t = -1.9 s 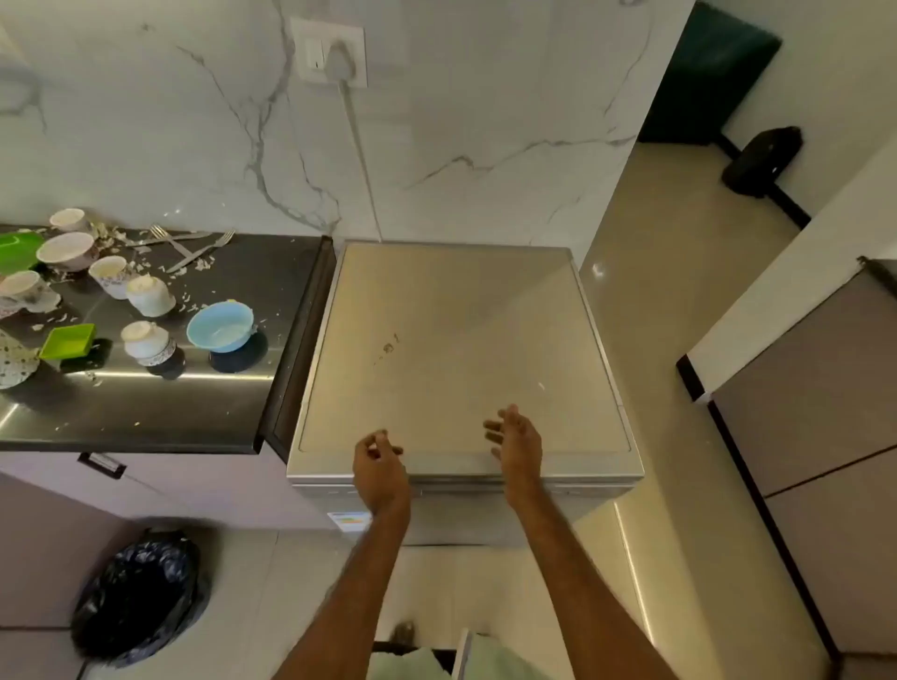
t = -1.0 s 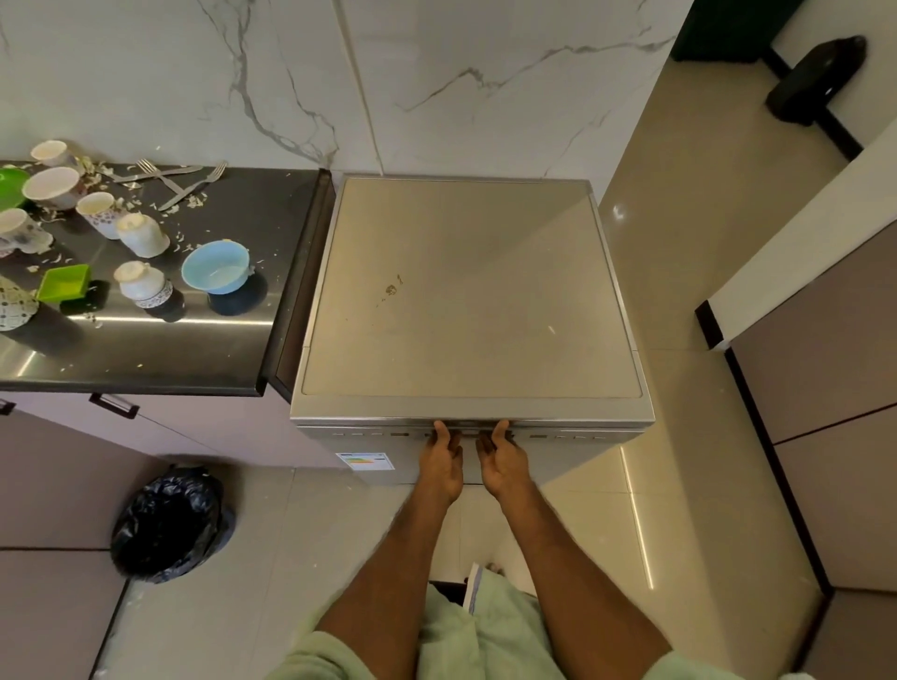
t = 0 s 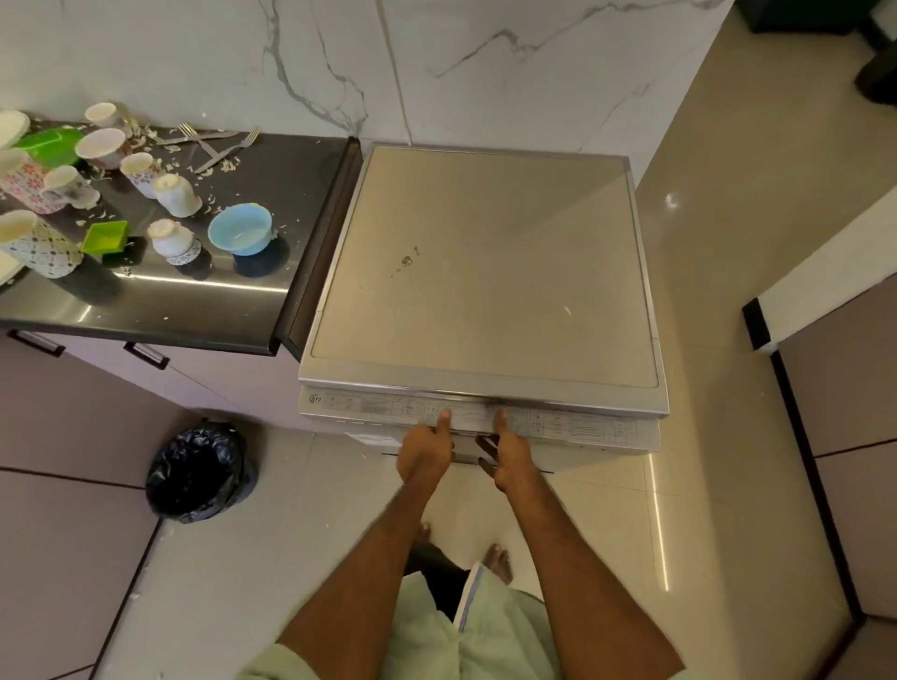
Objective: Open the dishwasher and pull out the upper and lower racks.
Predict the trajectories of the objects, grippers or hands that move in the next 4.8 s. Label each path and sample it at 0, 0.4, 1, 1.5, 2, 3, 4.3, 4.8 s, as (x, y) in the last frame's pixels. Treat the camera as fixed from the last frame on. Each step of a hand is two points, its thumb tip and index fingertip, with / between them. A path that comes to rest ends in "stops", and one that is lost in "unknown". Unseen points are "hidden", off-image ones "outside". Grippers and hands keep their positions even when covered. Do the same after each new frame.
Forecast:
steel dishwasher door: (474, 432) (471, 446) (460, 497) (454, 556) (458, 574) (458, 552) (466, 521) (466, 521)
left hand: (444, 408)/(449, 443) (457, 445)/(452, 415) (441, 512)/(446, 471) (423, 642)/(430, 586) outside/(434, 614) outside/(436, 677) (450, 457)/(449, 432) (445, 442)/(443, 421)
right hand: (494, 410)/(491, 427) (496, 448)/(489, 464) (451, 517)/(464, 463) (443, 639)/(452, 590) (449, 666)/(455, 612) outside (465, 463)/(467, 438) (487, 435)/(498, 425)

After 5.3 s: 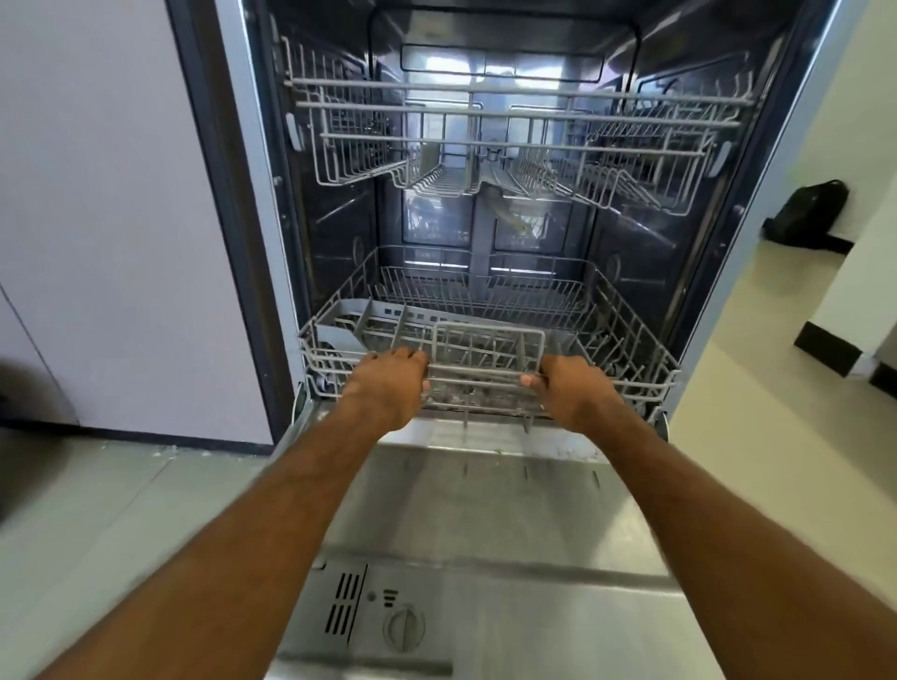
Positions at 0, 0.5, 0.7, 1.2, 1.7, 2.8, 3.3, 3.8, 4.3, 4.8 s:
lower wire rack with cutlery basket: (488, 334) (484, 359) (483, 363) (488, 365) (488, 447) (487, 566) stops
upper wire rack with spray arm: (507, 140) (507, 140) (507, 140) (507, 140) (507, 140) (507, 140) (504, 123) (509, 121) (514, 96) (532, 78)
left hand: (424, 376)/(421, 364) (409, 409)/(415, 405) (396, 417)/(412, 420) (376, 494)/(407, 428) outside (340, 134)/(409, 70) (408, 126)/(421, 82) (408, 139)/(420, 139) (383, 150)/(394, 141) (263, 154)/(341, 163)
right hand: (522, 373)/(541, 385) (525, 420)/(553, 446) (535, 434)/(551, 456) (561, 480)/(573, 488) outside (579, 142)/(550, 80) (568, 118)/(577, 123) (594, 109)/(595, 154) (641, 101)/(631, 166) (805, 108)/(796, 172)

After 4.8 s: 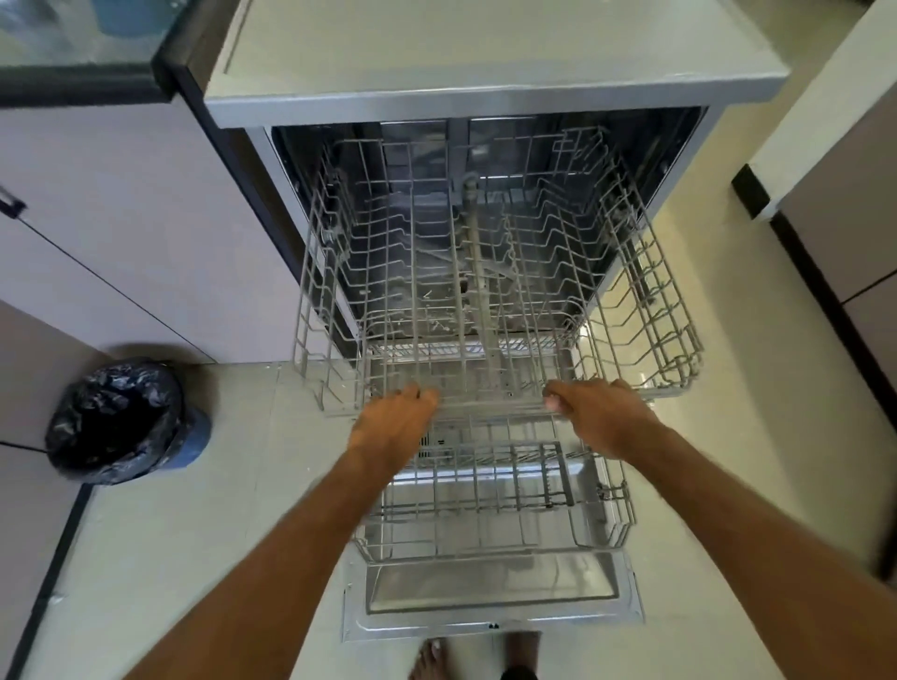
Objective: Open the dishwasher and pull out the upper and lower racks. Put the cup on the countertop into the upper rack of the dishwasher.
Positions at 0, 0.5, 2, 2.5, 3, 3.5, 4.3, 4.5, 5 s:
upper wire rack with spray arm: (488, 280) (493, 316) (487, 344) (487, 344) (495, 301) stops
left hand: (413, 413)/(426, 390) (408, 479)/(434, 442) (440, 544)/(445, 514) (458, 570)/(438, 501) (433, 534)/(415, 423) unknown
right hand: (553, 398)/(553, 406) (581, 460)/(569, 453) (586, 517)/(585, 511) (581, 538)/(583, 490) (590, 513)/(598, 423) (81, 93)/outside outside outside outside

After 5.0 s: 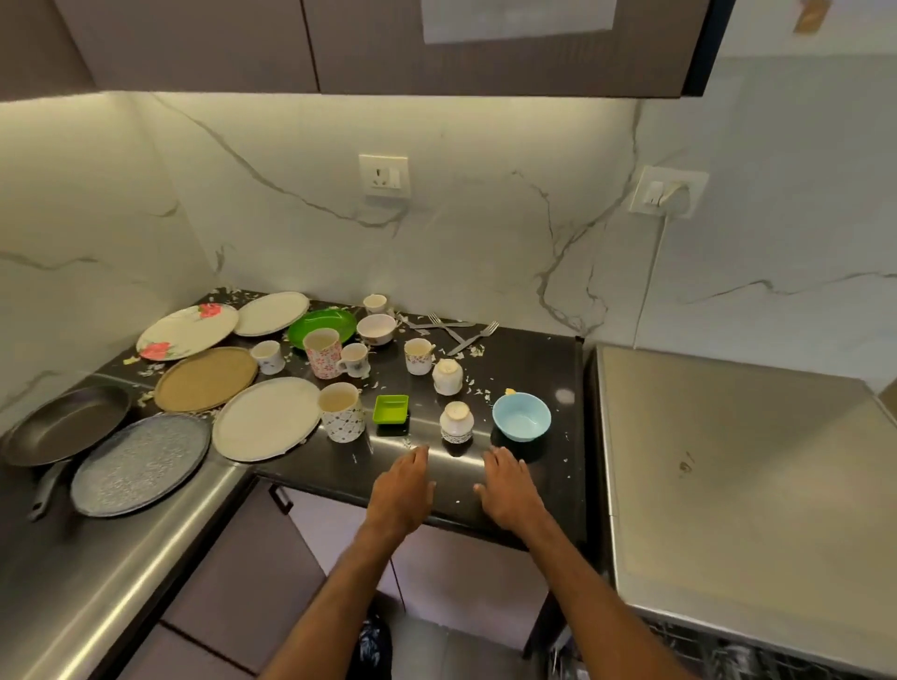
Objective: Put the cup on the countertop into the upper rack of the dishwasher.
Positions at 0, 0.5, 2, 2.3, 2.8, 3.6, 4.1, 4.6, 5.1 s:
small white cup with patterned rim: (457, 422) (464, 421) outside outside outside outside outside outside outside
left hand: (436, 483)/(426, 442) (465, 430)/(461, 389) outside outside outside outside outside outside outside
right hand: (476, 485)/(485, 450) (506, 442)/(512, 428) outside outside outside outside outside outside outside

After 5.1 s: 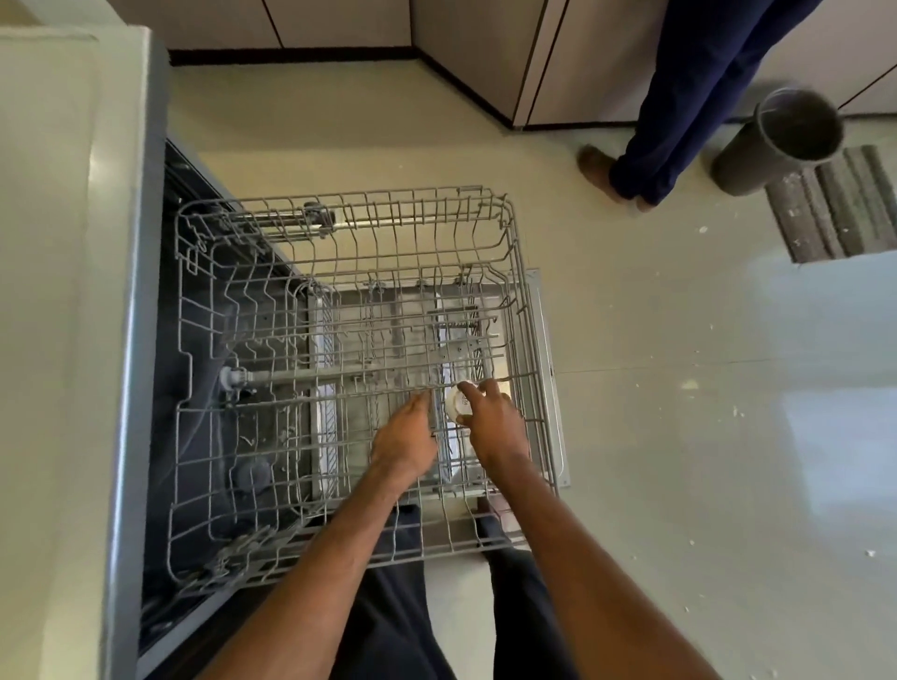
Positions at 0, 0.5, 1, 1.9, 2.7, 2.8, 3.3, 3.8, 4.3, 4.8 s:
small white cup: hidden hidden hidden outside outside outside outside outside outside (259, 499)
left hand: (420, 441)/(424, 386) (434, 440)/(445, 396) (442, 429)/(450, 378) (112, 484)/(55, 420) outside outside outside outside outside (184, 531)/(268, 501)
right hand: (468, 419)/(462, 382) (456, 420)/(474, 381) (472, 423)/(491, 388) (138, 438)/(142, 400) outside outside outside outside outside (254, 606)/(233, 499)

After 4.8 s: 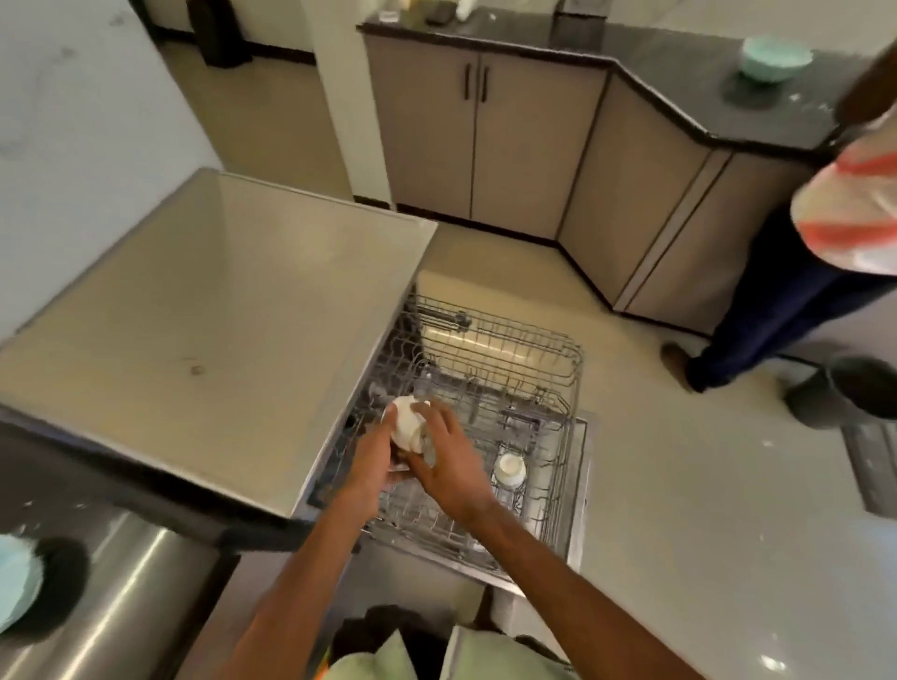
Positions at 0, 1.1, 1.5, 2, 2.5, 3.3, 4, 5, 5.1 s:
small white cup: (408, 423) (475, 449) (474, 456) (475, 459) (475, 457) hidden hidden hidden hidden
left hand: (394, 407)/(416, 421) (483, 448)/(476, 431) (481, 456)/(474, 444) (480, 459)/(474, 447) (457, 451)/(459, 440) (118, 502)/(124, 494) outside outside outside
right hand: (404, 450)/(416, 404) (468, 460)/(484, 444) (464, 466)/(483, 451) (472, 474)/(485, 457) (476, 469)/(490, 455) (169, 484)/(172, 479) outside outside outside

